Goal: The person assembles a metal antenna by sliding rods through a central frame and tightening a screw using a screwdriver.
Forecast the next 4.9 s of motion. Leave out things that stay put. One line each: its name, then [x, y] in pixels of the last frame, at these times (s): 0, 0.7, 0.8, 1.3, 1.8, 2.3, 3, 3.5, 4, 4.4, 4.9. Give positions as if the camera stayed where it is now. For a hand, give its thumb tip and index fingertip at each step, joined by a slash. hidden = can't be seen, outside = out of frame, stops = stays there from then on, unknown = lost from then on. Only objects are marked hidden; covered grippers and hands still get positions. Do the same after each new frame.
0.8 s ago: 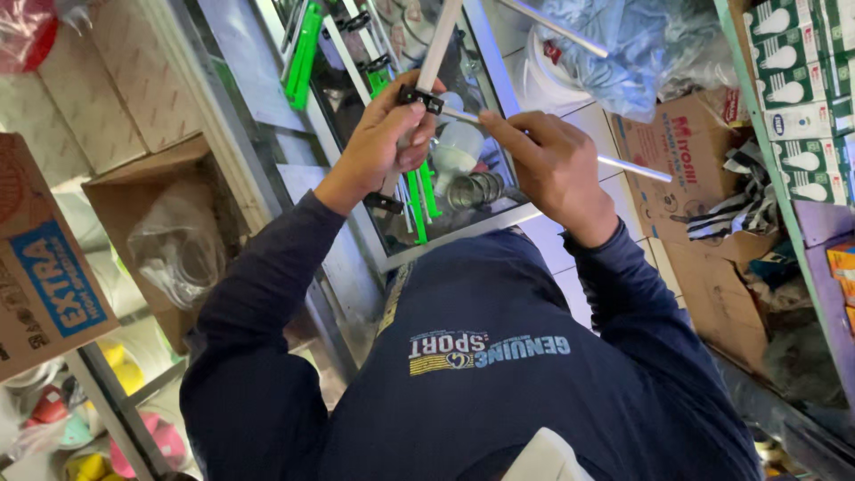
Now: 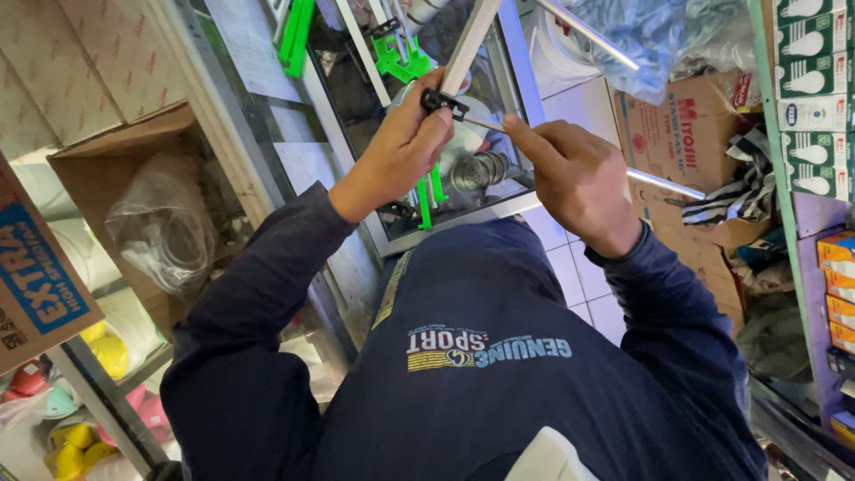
aluminium antenna frame with black brackets: [465, 51] [471, 46] [470, 45] [458, 39] [464, 39] [454, 32] [448, 18] [444, 14] [434, 11] [438, 21] [441, 20]
thin silver metal rod: [581, 156] [561, 157] [564, 154] [546, 149] [550, 149] [527, 130] [513, 114] [505, 105] [497, 97] [487, 86] [530, 131]
left hand: [447, 116]/[464, 78] [450, 114]/[468, 81] [447, 105]/[468, 83] [442, 94]/[460, 81] [431, 78]/[463, 88] [424, 77]/[457, 85] [416, 74]/[450, 82] [416, 78]/[447, 82] [408, 76]/[443, 77] [403, 75]/[443, 81] [409, 78]/[446, 79]
right hand: [538, 150]/[509, 121] [519, 138]/[516, 122] [518, 137]/[515, 120] [507, 129]/[505, 117] [507, 133]/[516, 129] [495, 121]/[503, 119] [486, 110]/[492, 105] [478, 103]/[486, 99] [471, 92]/[478, 88] [470, 82]/[471, 79] [505, 123]/[498, 107]

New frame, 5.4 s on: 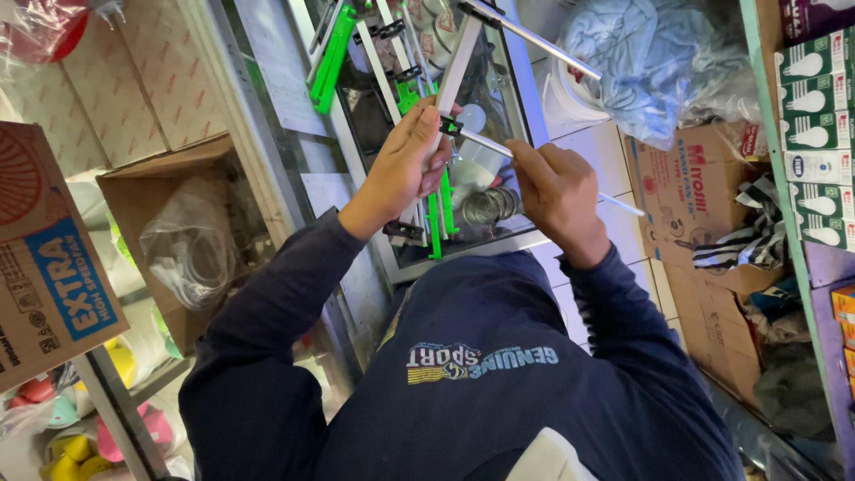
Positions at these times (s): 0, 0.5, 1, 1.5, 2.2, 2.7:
aluminium antenna frame with black brackets: [460, 64] [449, 65] [456, 66] [443, 64] [422, 77] [424, 85]
thin silver metal rod: [548, 171] [551, 171] [542, 161] [543, 149] [518, 139] [517, 142]
left hand: [428, 113]/[459, 115] [427, 116]/[452, 113] [430, 118]/[458, 117] [423, 112]/[450, 117] [406, 103]/[423, 123] [399, 96]/[436, 132]
right hand: [515, 161]/[511, 144] [511, 165]/[505, 147] [506, 157]/[505, 145] [498, 147]/[499, 137] [469, 136]/[473, 127] [463, 134]/[477, 138]

